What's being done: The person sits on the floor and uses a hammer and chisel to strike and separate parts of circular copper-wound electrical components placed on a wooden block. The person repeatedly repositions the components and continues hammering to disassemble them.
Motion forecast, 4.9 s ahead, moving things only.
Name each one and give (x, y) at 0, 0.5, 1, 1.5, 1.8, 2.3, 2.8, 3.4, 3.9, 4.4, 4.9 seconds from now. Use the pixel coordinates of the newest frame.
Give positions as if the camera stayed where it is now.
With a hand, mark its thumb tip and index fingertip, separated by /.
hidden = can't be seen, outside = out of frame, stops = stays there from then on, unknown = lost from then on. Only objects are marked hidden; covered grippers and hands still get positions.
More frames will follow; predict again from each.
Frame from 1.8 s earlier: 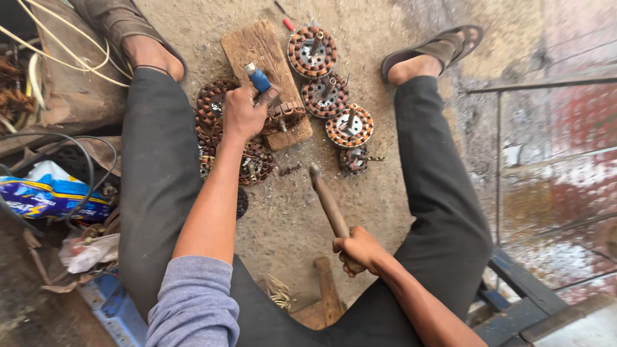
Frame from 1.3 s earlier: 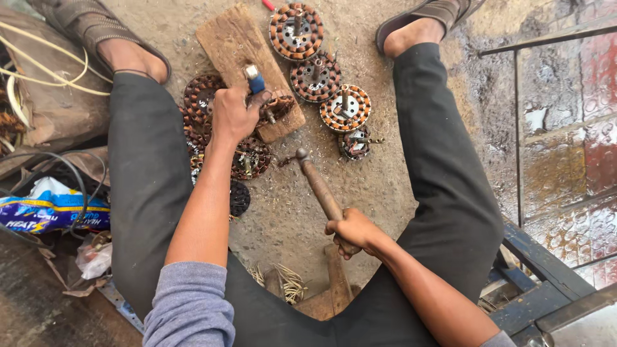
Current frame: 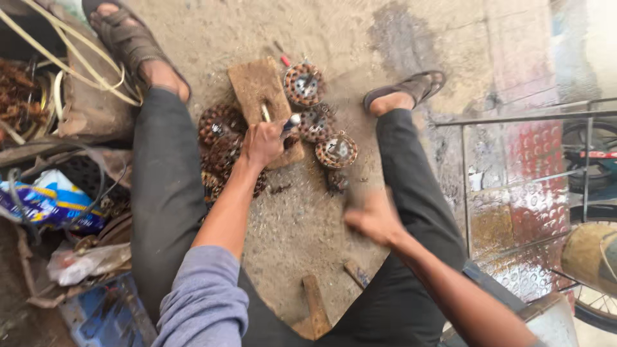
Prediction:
wooden-handled ball-peen hammer: (353, 164) (331, 242) (329, 222) (362, 163) (328, 153) (321, 166) (335, 188) (334, 183) (306, 236) (309, 230) (312, 231)
blue-handled chisel: (289, 126) (270, 114) (282, 121) (278, 128) (284, 129) (286, 127) (282, 123) (279, 114) (278, 119) (275, 109) (366, 78)
copper-wound stator with shaft: (288, 140) (288, 140) (288, 140) (288, 140) (288, 140) (288, 140) (288, 140) (288, 140) (288, 140) (285, 135) (362, 92)
left hand: (274, 127)/(285, 121) (278, 119)/(267, 125) (290, 122)/(283, 119) (284, 125)/(277, 126) (274, 130)/(281, 125) (273, 132)/(283, 122) (270, 125)/(281, 113) (280, 114)/(275, 113) (281, 113)/(280, 115) (267, 134)/(267, 110) (357, 77)/(351, 74)
right hand: (353, 210)/(356, 210) (330, 263)/(333, 266) (329, 249)/(329, 253) (381, 232)/(381, 229) (337, 205)/(344, 203) (331, 217)/(333, 216) (344, 237)/(343, 234) (335, 222)/(338, 223) (325, 258)/(327, 250) (329, 253)/(328, 248) (330, 249)/(329, 246)

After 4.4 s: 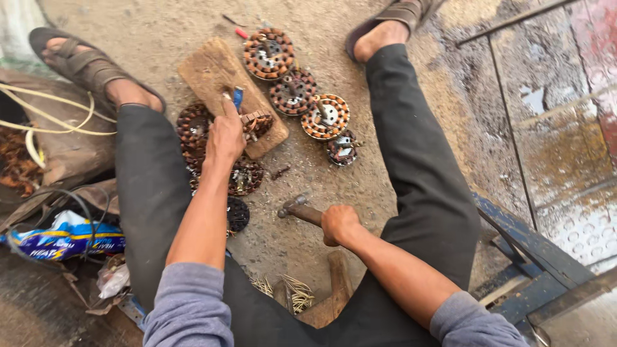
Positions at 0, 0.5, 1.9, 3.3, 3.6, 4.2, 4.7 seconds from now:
blue-handled chisel: (237, 100) (321, 35) (253, 173) (260, 166) (257, 167) (232, 134) (190, 77)
copper-wound stator with shaft: (255, 125) (319, 56) (315, 60) stops
yellow-rimmed copper-wound stator: (242, 175) (242, 175) (242, 175) (276, 198) (273, 197) (265, 158) (249, 114)
left hand: (238, 129)/(227, 105) (308, 39)/(304, 37) (244, 176)/(244, 174) (269, 172)/(261, 170) (269, 171)/(261, 169) (248, 135)/(239, 137) (201, 76)/(188, 71)
right hand: (334, 236)/(335, 230) (335, 232)/(336, 228) (335, 225)/(338, 216) (338, 224)/(342, 221) (337, 225)/(340, 221) (336, 228)/(336, 223) (332, 224)/(338, 221)

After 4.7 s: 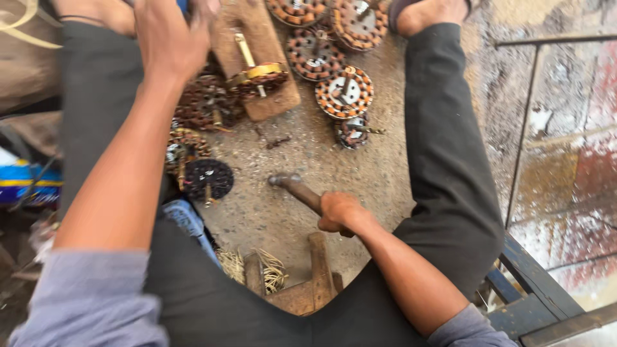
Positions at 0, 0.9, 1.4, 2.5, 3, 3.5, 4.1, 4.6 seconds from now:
wooden-handled ball-peen hammer: (308, 197) outside outside (302, 200) stops
blue-handled chisel: (183, 6) (119, 71) (164, 67) (253, 68) (261, 86) (251, 89) (236, 69) (240, 80)
yellow-rimmed copper-wound stator: (258, 78) (267, 76) (276, 96) (276, 106) (276, 104) (278, 104) stops
left hand: (200, 7)/outside (152, 64)/(143, 77) (194, 71)/(173, 76) (266, 75)/(258, 73) (256, 112)/(247, 93) (262, 116)/(249, 99) (258, 74)/(245, 63) (244, 72)/(253, 73)
right hand: (327, 219)/(334, 215) (260, 31)/(287, 22) (284, 68)/(301, 53) (299, 225)/(299, 230) (290, 221)/(289, 225) stops

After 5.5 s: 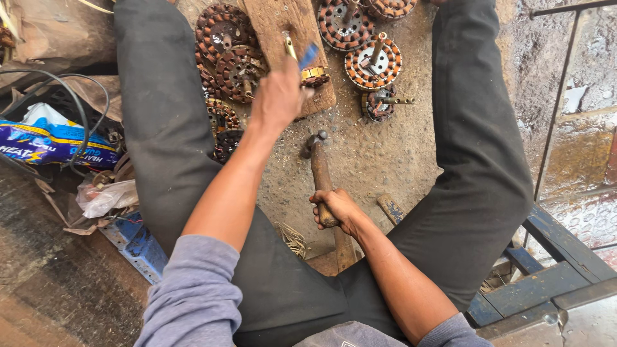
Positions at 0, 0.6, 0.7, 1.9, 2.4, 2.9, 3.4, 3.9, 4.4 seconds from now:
blue-handled chisel: (305, 60) (330, 130) (316, 95) (284, 70) (304, 77) (295, 54) (291, 37) (307, 51) (314, 53)
yellow-rimmed copper-wound stator: (308, 77) (312, 100) (312, 100) (312, 100) (311, 90) (309, 79) stops
left hand: (302, 72)/(292, 74) (322, 123)/(307, 123) (318, 105)/(297, 101) (287, 100)/(279, 86) (294, 97)/(286, 86) (306, 55)/(307, 52) (302, 41)/(305, 33) (316, 61)/(315, 54) (323, 61)/(321, 53)

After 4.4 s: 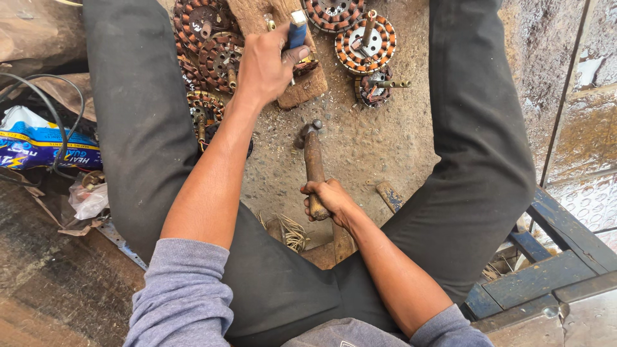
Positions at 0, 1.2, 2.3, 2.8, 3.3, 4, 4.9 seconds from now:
wooden-handled ball-peen hammer: (314, 168) (348, 131) (398, 143) (362, 127) (458, 139) (367, 172) (543, 121)
blue-handled chisel: (296, 39) (288, 50) (289, 48) (292, 57) (297, 61) (286, 41) (297, 72)
left hand: (306, 47)/(303, 39) (294, 62)/(292, 50) (297, 59)/(294, 50) (286, 68)/(292, 53) (293, 66)/(298, 48) (295, 50)/(287, 51) (294, 70)/(300, 56)
right hand: (304, 188)/(305, 193) (354, 219)/(351, 186) (391, 213)/(389, 183) (353, 225)/(357, 181) (393, 176)/(393, 164) (371, 208)/(371, 209) (475, 274)/(484, 249)

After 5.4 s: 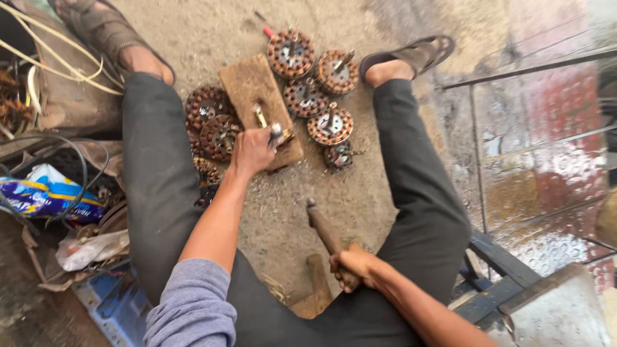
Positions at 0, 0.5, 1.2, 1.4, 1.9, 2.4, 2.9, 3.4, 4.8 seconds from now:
wooden-handled ball-peen hammer: (329, 241) (332, 213) (334, 217) (334, 216) (333, 213) (336, 215) (336, 169) (323, 205) (324, 206)
blue-handled chisel: (275, 136) (254, 117) (288, 133) (311, 139) (268, 106) (274, 124) (278, 138) (260, 116) (285, 127)
left hand: (278, 134)/(275, 131) (270, 122)/(265, 124) (290, 130)/(283, 133) (300, 131)/(298, 131) (282, 107)/(281, 109) (280, 129)/(283, 122) (280, 138)/(282, 131) (273, 118)/(267, 122) (293, 129)/(291, 126)
right hand: (336, 260)/(337, 262) (334, 242)/(335, 245) (334, 241)/(334, 247) (335, 240)/(334, 246) (335, 240)/(333, 245) (335, 240)/(333, 244) (329, 239)/(336, 228) (320, 235)/(321, 239) (317, 229)/(316, 234)

